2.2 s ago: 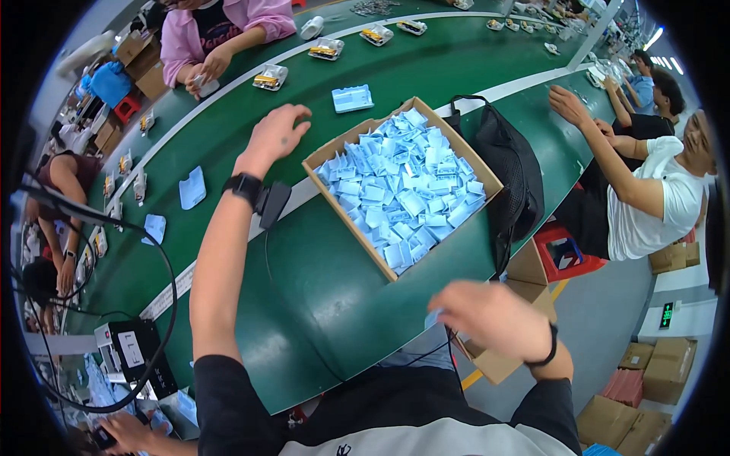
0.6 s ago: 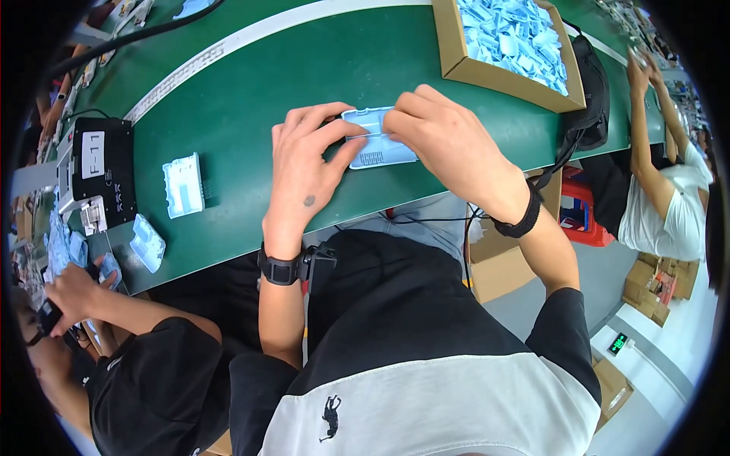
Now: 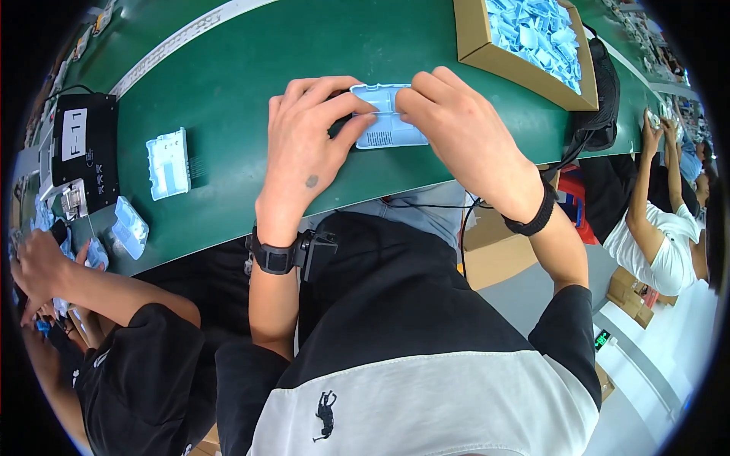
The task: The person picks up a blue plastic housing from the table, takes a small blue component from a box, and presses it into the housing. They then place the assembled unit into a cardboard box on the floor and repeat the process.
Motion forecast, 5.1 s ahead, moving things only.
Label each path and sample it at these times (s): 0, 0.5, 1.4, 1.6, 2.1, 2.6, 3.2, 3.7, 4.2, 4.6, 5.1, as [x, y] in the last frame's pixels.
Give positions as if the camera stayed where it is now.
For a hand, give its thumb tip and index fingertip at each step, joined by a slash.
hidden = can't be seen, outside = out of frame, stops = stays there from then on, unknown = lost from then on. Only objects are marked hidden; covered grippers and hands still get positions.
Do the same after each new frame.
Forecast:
light blue plastic housing: [389, 116] [377, 109] [478, 201] [480, 181] hidden hidden hidden hidden hidden hidden hidden
light blue plastic housing: [168, 164] [168, 164] [152, 167] [163, 157] [306, 91] [336, 98] [375, 109] [374, 111] [380, 112] [382, 107] [388, 102]
small blue plastic component: hidden hidden hidden hidden hidden [544, 36] [450, 120] [375, 96] [388, 95] [391, 92] [396, 88]
left hand: [368, 119]/[365, 114] [362, 114]/[361, 107] [169, 156]/[143, 145] [180, 153]/[155, 141] [309, 115]/[297, 72] [329, 137]/[317, 99] [356, 146]/[360, 101] [360, 146]/[362, 105] [363, 149]/[366, 110] [371, 146]/[370, 106] [372, 142]/[377, 102]
right hand: [419, 119]/[411, 111] [410, 110]/[401, 102] [477, 208]/[479, 211] [476, 186]/[477, 188] [596, 157]/[599, 146] [533, 37]/[539, 31] [457, 120]/[458, 109] [395, 110]/[397, 104] [402, 108]/[401, 101] [408, 111]/[406, 104] [411, 104]/[413, 99]

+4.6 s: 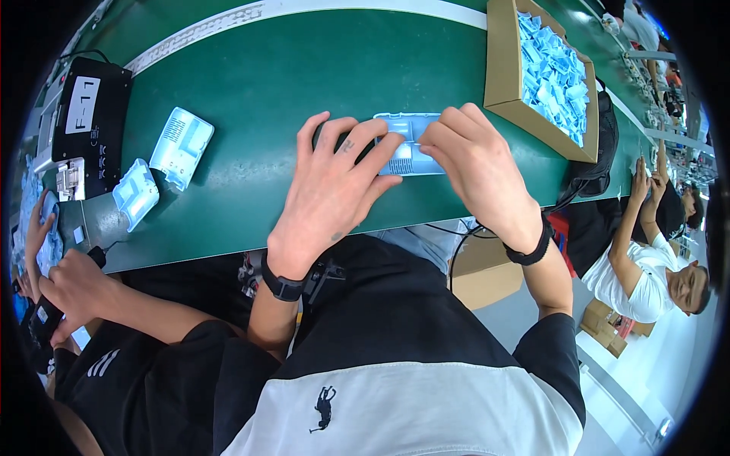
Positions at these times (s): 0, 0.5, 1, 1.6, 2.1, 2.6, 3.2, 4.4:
light blue plastic housing: [408, 144] [415, 140] [418, 145] [407, 137] [496, 285] hidden hidden hidden
light blue plastic housing: outside outside outside outside outside outside outside [387, 24]
light blue plastic housing: outside outside outside outside outside outside outside [298, 31]
left hand: [389, 177]/[397, 140] [392, 174]/[404, 137] [394, 177]/[405, 140] [392, 171]/[404, 132] outside outside outside [367, 43]/[393, 24]
right hand: [431, 151]/[431, 144] [434, 144]/[437, 140] [437, 148]/[441, 143] [420, 142]/[428, 134] [496, 284]/[498, 286] [463, 210]/[457, 214] [530, 225]/[527, 221] [497, 171]/[488, 160]

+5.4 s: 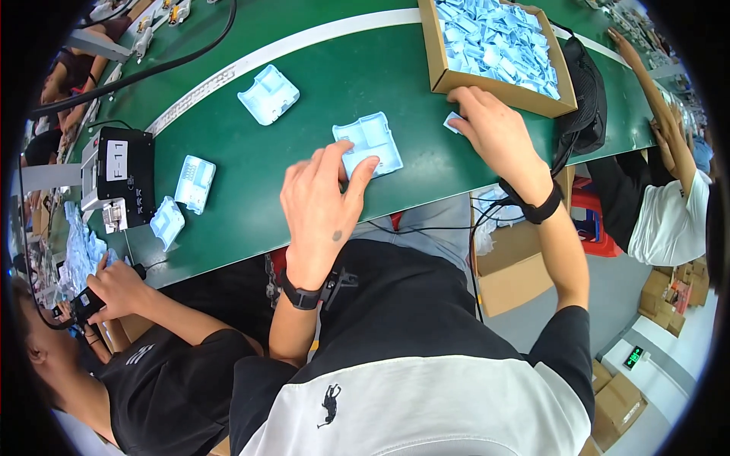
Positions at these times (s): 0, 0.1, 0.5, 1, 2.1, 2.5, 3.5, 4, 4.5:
light blue plastic housing: [368, 146] [370, 147] [384, 148] [385, 143] [420, 193] [501, 238] hidden hidden hidden
light blue plastic housing: [269, 95] [269, 95] [269, 95] [269, 95] [269, 95] [269, 95] [332, 129] [355, 139] [359, 138]
small blue plastic component: [453, 122] [460, 120] [430, 127] [388, 132] hidden hidden hidden hidden hidden
small blue plastic component: hidden hidden hidden hidden hidden hidden hidden [495, 51] [463, 69]
left hand: [365, 174]/[352, 154] [360, 174]/[353, 157] [366, 145]/[368, 139] [376, 146]/[373, 143] [366, 179]/[367, 159] [254, 113]/[239, 91] [344, 163]/[335, 137] [355, 172]/[350, 147] [361, 174]/[357, 155]
right hand: [461, 118]/[457, 107] [465, 123]/[466, 114] [439, 123]/[447, 117] [401, 137]/[404, 132] [419, 204]/[417, 193] [501, 250]/[501, 249] [555, 110]/[555, 94] [493, 55]/[490, 44] [444, 127]/[447, 119]

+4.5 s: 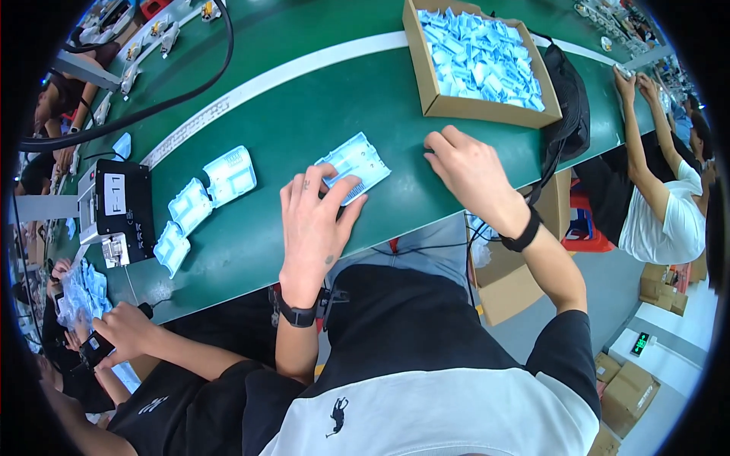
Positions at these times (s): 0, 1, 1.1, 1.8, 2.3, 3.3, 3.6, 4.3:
light blue plastic housing: [354, 168] [367, 174] [366, 173] [365, 173] [399, 266] [498, 197] hidden hidden
light blue plastic housing: [230, 176] [230, 176] [230, 176] [230, 176] [230, 176] [207, 185] [215, 186] [331, 176]
small blue plastic component: [449, 91] [367, 160] [366, 160] [358, 164] hidden hidden hidden hidden
left hand: [358, 202]/[353, 184] [365, 203]/[359, 170] [365, 204]/[361, 170] [361, 203]/[363, 176] [305, 216]/[286, 185] [229, 194]/[199, 178] [232, 192]/[207, 179] [353, 212]/[348, 178]
right hand: [434, 150]/[437, 143] [380, 168]/[386, 161] [380, 166]/[384, 160] [376, 171]/[378, 162] [427, 263]/[431, 254] [495, 197]/[499, 198] [478, 214]/[479, 211] [494, 79]/[496, 74]

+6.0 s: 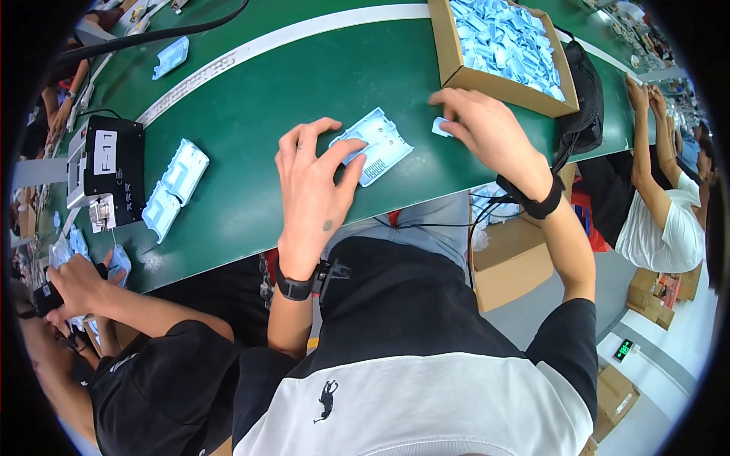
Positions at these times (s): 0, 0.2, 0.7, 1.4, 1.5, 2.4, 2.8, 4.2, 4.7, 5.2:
light blue plastic housing: [372, 146] [375, 149] [373, 153] [364, 156] [392, 178] [485, 191] hidden hidden hidden hidden
light blue plastic housing: [185, 170] [185, 170] [185, 170] [185, 170] [185, 170] [164, 160] [165, 152] [164, 162] [208, 149] [218, 136]
small blue plastic component: [441, 127] [419, 130] [369, 138] hidden hidden hidden hidden hidden hidden hidden
left hand: [358, 159]/[356, 144] [360, 158]/[362, 150] [360, 160]/[359, 150] [334, 166]/[334, 140] [267, 171]/[257, 139] [182, 169]/[171, 152] [182, 163]/[171, 146] [174, 180]/[159, 166] [218, 170]/[213, 148] [228, 154]/[213, 124]
right hand: [451, 122]/[447, 113] [434, 128]/[432, 119] [400, 145]/[393, 140] [397, 164]/[387, 152] [423, 207]/[423, 195] [475, 185]/[476, 189] [457, 197]/[455, 199] [451, 188]/[473, 181] [473, 175]/[469, 169] [492, 178]/[490, 174]

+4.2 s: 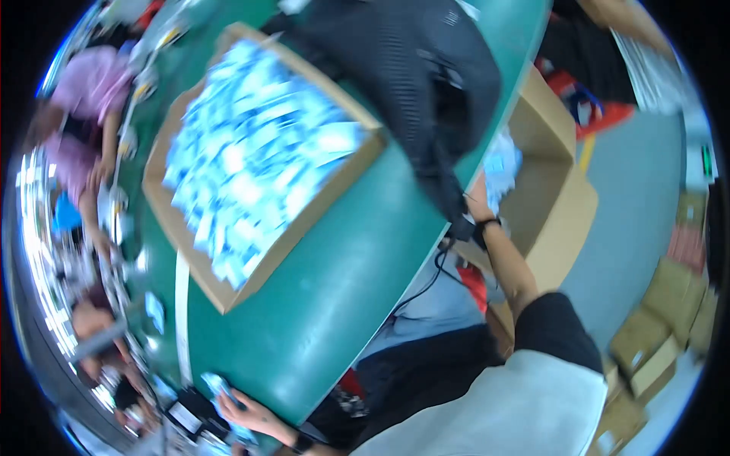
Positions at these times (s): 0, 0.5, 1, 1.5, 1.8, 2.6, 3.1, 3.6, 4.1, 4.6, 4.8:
light blue plastic housing: [218, 388] [229, 373] [222, 382] stops
light blue plastic housing: [155, 311] [155, 311] [155, 311] [165, 272] [165, 260] [269, 362] [273, 358] [270, 363] [270, 363] [281, 359] [280, 359]
small blue plastic component: hidden hidden hidden hidden hidden [293, 318] [252, 286] [184, 356] [198, 331] [268, 358] [273, 352]
left hand: [231, 394]/[218, 392] [245, 378]/[231, 371] [236, 381]/[214, 380] [174, 292]/[159, 281] [174, 279]/[169, 274] [268, 370]/[253, 365] [280, 365]/[264, 358] [376, 398]/[365, 362] [329, 371]/[308, 371] [284, 352]/[278, 349] [286, 352]/[279, 348]
right hand: [448, 190]/[461, 164] [458, 156]/[451, 152] [472, 153]/[468, 149] [434, 157]/[420, 144] [225, 149]/[223, 133] [307, 314]/[294, 317] [262, 298]/[249, 279] [158, 362]/[148, 345] [203, 335]/[191, 326] [269, 356]/[259, 353] [276, 348]/[267, 348]

